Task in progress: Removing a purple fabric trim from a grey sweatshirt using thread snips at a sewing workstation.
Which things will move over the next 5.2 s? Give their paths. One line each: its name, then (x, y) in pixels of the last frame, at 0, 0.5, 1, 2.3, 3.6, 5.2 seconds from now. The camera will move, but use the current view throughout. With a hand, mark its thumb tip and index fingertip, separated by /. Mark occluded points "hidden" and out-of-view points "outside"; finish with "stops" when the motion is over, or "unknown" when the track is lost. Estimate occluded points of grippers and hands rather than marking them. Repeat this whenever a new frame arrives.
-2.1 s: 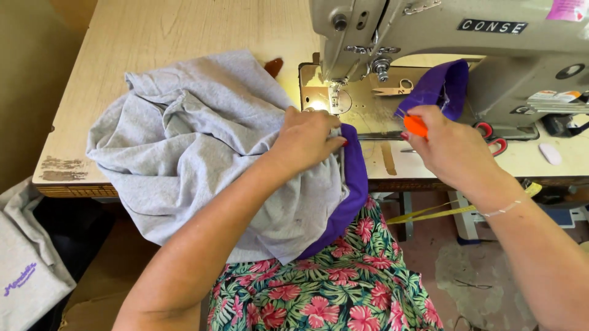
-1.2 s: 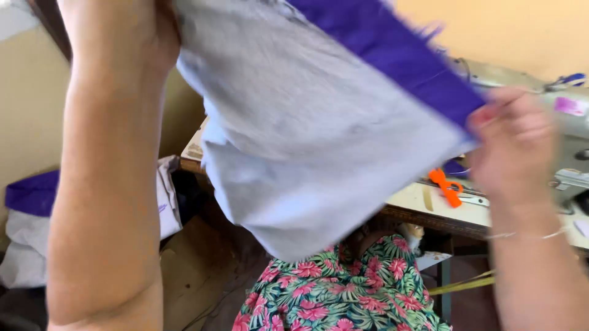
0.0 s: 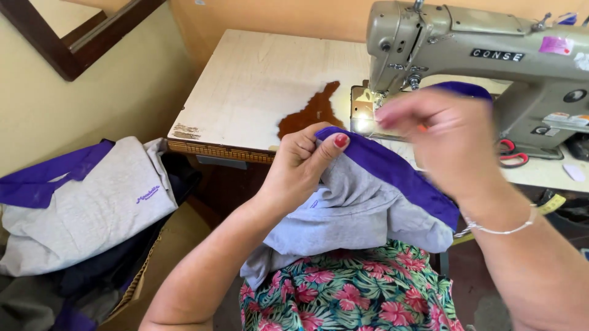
grey sweatshirt with purple trim: (354, 202) (343, 204) (338, 202) (332, 208) (323, 208) (321, 204)
left hand: (345, 138)/(347, 155) (328, 134)/(339, 152) (316, 135)/(319, 158) (315, 146)/(322, 166) (299, 134)/(312, 145) (292, 133)/(305, 142)
right hand: (393, 116)/(391, 117) (359, 116)/(360, 118) (391, 135)/(367, 119) (395, 130)/(407, 132) (518, 140)/(528, 144) (547, 156)/(533, 163)

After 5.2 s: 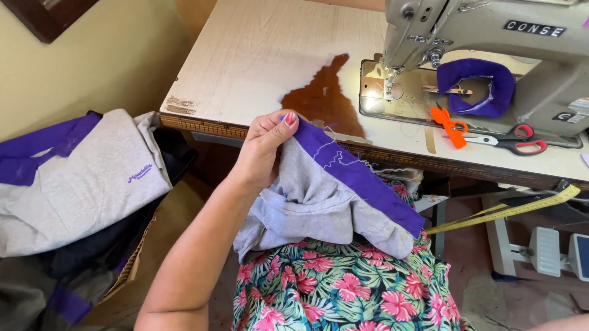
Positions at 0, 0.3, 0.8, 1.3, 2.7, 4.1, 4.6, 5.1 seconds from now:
grey sweatshirt with purple trim: (327, 193) (326, 200) (318, 189) (323, 207) (330, 212) (305, 184) (330, 206) (313, 201)
bunch of unravelled threads: (354, 164) (453, 177) (469, 194) (483, 209) (404, 185) hidden hidden (520, 243)
left hand: (298, 114)/(312, 125) (322, 126)/(332, 140) (281, 101)/(288, 120) (337, 152)/(336, 151) (350, 195)/(350, 171) (379, 211)/(367, 184) (350, 195)/(352, 186) (358, 186)/(383, 176)
right hand: (580, 149)/(563, 156) (359, 171)/(372, 160) unknown

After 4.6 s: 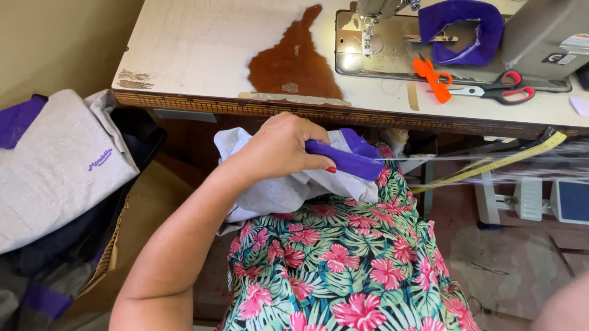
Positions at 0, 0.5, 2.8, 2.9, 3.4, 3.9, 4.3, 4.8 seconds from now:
grey sweatshirt with purple trim: (308, 179) (289, 175) (322, 168) (323, 175) (328, 176) (330, 175) (339, 174) (332, 172)
bunch of unravelled threads: hidden (505, 198) hidden (491, 165) (412, 125) (537, 158) outside (429, 155)
left hand: (328, 165)/(330, 155) (336, 155)/(362, 142) (366, 135)/(360, 115) (372, 139)/(368, 122) (382, 149)/(377, 130) (380, 150)/(371, 129) (367, 145)/(358, 134) (341, 137)/(341, 113)

